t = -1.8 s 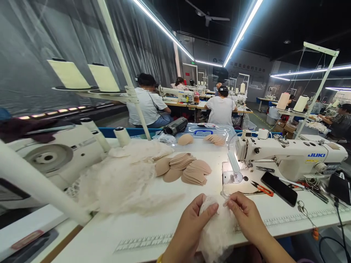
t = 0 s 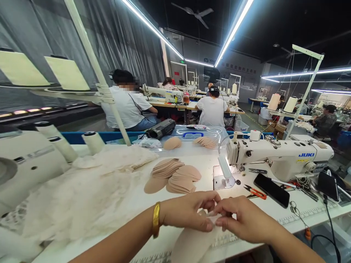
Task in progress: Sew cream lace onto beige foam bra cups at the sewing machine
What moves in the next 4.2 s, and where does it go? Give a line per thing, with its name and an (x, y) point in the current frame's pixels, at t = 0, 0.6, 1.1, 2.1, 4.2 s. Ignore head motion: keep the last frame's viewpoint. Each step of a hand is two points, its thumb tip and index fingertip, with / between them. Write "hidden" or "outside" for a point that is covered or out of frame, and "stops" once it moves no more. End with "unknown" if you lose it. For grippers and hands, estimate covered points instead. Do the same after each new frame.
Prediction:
cream lace piece: (215, 235) (197, 188) (198, 184) (196, 184) (207, 219)
beige foam bra cup: (193, 243) (209, 196) (218, 192) (223, 195) (214, 224)
left hand: (215, 233)/(220, 213) (201, 207)/(202, 212) (213, 194)/(213, 201) (217, 192)/(222, 194) (205, 208)/(204, 207)
right hand: (218, 222)/(212, 222) (219, 199)/(218, 204) (231, 193)/(224, 198) (231, 193)/(226, 197) (222, 228)/(226, 204)

